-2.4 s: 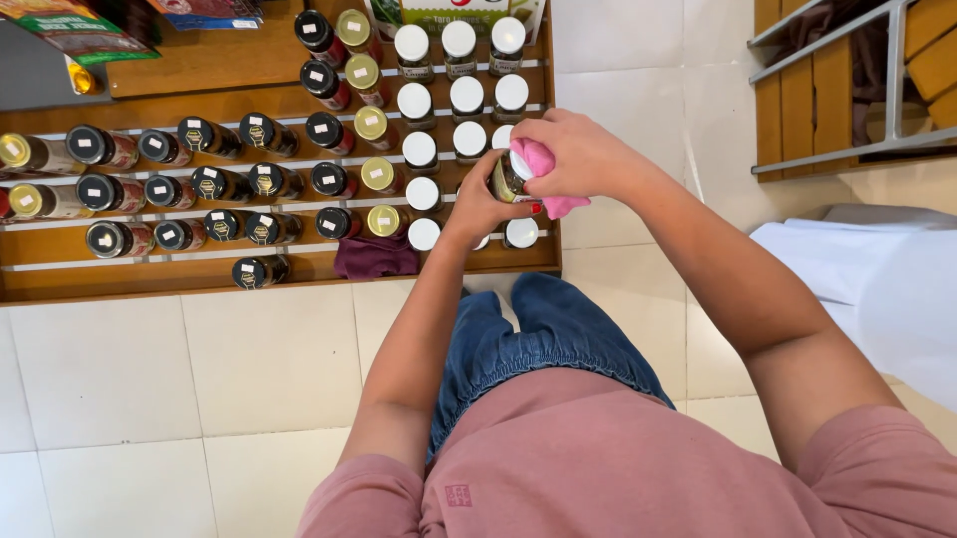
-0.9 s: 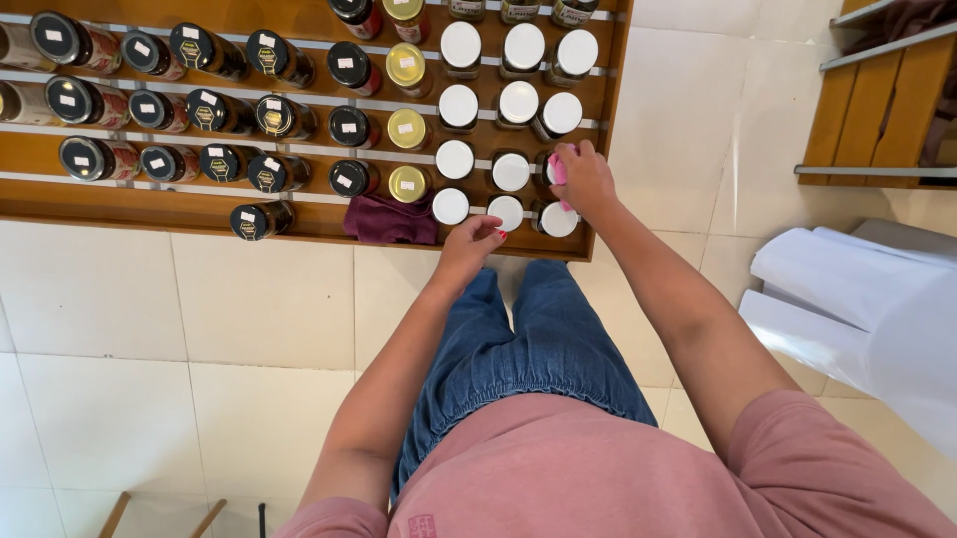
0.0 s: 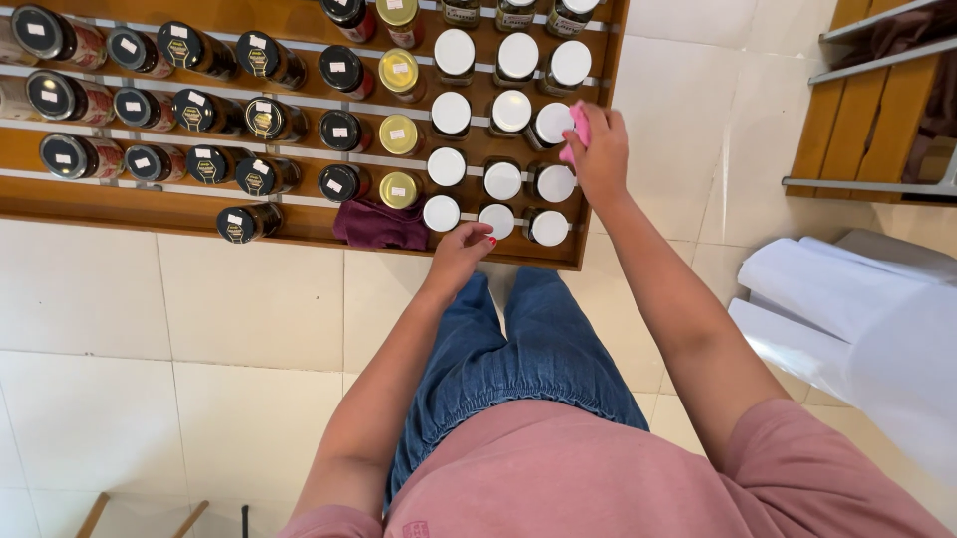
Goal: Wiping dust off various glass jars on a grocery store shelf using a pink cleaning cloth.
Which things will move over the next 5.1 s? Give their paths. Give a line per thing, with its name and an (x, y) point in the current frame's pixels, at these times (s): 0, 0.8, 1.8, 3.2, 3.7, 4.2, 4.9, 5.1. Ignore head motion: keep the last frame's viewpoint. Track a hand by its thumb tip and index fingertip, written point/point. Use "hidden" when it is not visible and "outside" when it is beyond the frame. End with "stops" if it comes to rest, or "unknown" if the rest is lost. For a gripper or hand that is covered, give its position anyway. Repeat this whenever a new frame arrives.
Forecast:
pink cleaning cloth: (577, 131) (551, 116) (534, 175) (568, 192) (564, 225) (561, 246) (531, 188) (585, 192)
white-lidded glass jar: (550, 126) (545, 126) (531, 226) (529, 193) (539, 195) (533, 194) (561, 245) (537, 221)
left hand: (491, 242)/(492, 232) (490, 241)/(490, 229) (566, 260)/(544, 204) (517, 235)/(547, 164) (551, 248)/(524, 158) (560, 230)/(517, 161) (557, 268)/(513, 141) (538, 235)/(519, 153)
right hand: (563, 139)/(578, 109) (550, 149)/(545, 104) (507, 188)/(525, 172) (527, 251)/(525, 233) (594, 154)/(546, 134) (601, 204)/(566, 191) (590, 153)/(556, 159) (556, 195)/(550, 159)

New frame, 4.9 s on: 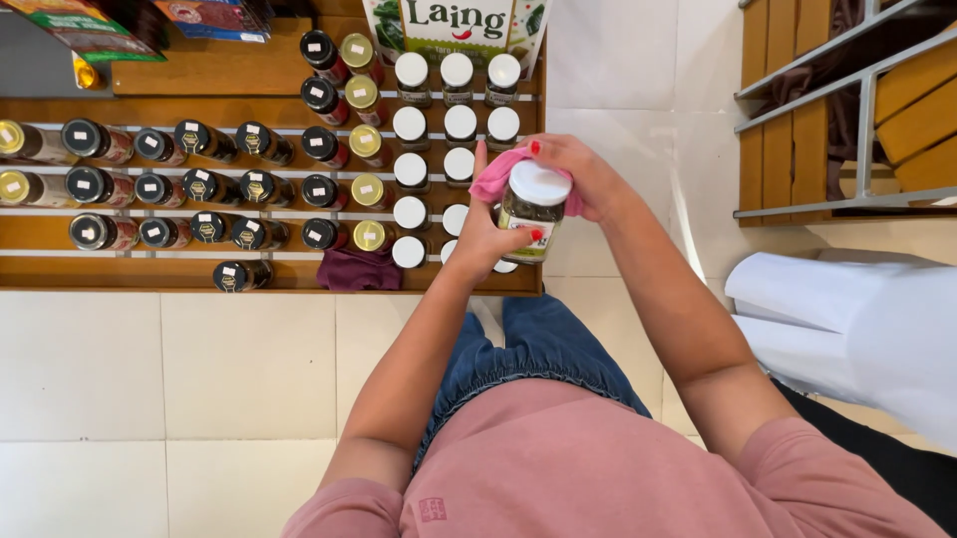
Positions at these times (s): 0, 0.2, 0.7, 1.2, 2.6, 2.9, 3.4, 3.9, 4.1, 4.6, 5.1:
pink cleaning cloth: (501, 173) (544, 170) (530, 164) (521, 149) (513, 145) (492, 110) (493, 120) (510, 116) (493, 142) (469, 151) (469, 129)
white-lidded glass jar: (531, 211) (510, 202) (518, 201) (508, 161) (495, 162) stops
white-lidded glass jar: (502, 127) (502, 127) (502, 127) (502, 127) (502, 127) (502, 127) (490, 125) (500, 152) (496, 173) (486, 197) (466, 186)
left hand: (530, 231)/(482, 140) (513, 217)/(490, 160) (530, 219)/(523, 185) (470, 225)/(474, 217) (459, 241)/(464, 236) (457, 240)/(461, 235) (457, 239)/(460, 234) (523, 186)/(471, 123) (522, 203)/(500, 158) (505, 204)/(495, 177) (476, 194)/(476, 170)
right hand: (542, 135)/(518, 150) (520, 172)/(513, 151) (530, 199)/(518, 165) (515, 177)/(514, 136) (511, 148)/(509, 130) (495, 108)/(493, 86) (502, 140)/(485, 101) (517, 145)/(475, 112) (498, 176)/(469, 142) (475, 177)/(466, 154) (476, 138)/(465, 124)

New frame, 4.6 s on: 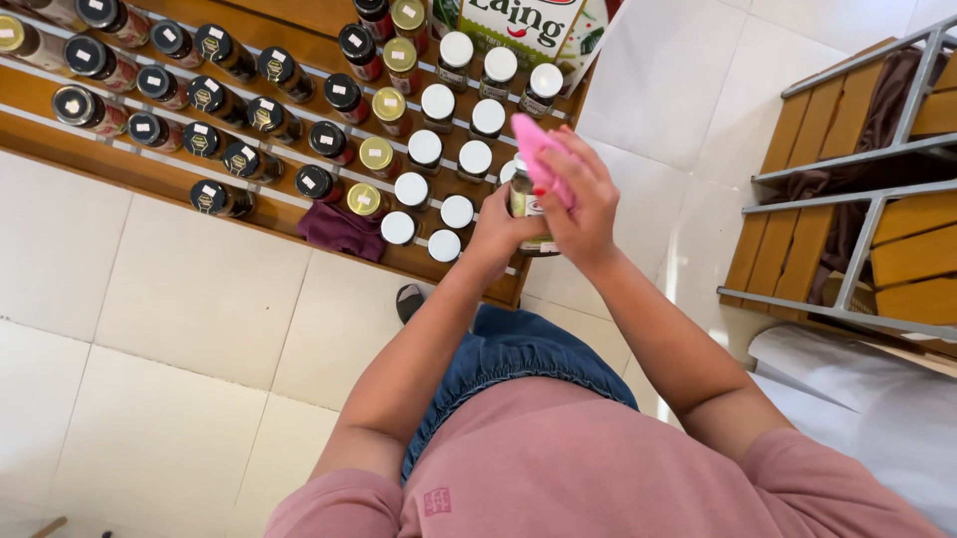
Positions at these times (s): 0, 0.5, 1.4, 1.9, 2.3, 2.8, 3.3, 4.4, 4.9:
pink cleaning cloth: (541, 158) (545, 136) (568, 170) (529, 147) (561, 173) (553, 176) (585, 146) (562, 142) (584, 105)
white-lidded glass jar: (531, 206) (519, 190) (522, 165) (511, 177) (547, 230) (517, 197) (560, 149) stops
left hand: (550, 219)/(545, 189) (527, 201)/(530, 177) (516, 164)/(523, 147) (541, 191)/(533, 164) (545, 238)/(541, 179) (532, 217)/(519, 175) (568, 189)/(562, 124) (483, 202)/(487, 194) (478, 206)/(481, 199)
right hand: (538, 185)/(538, 160) (551, 148)/(542, 130) (599, 162)/(570, 139) (527, 174)/(520, 131) (540, 178)/(522, 181) (540, 147)/(519, 140) (574, 166)/(568, 130) (555, 162)/(559, 126) (580, 104)/(592, 82)

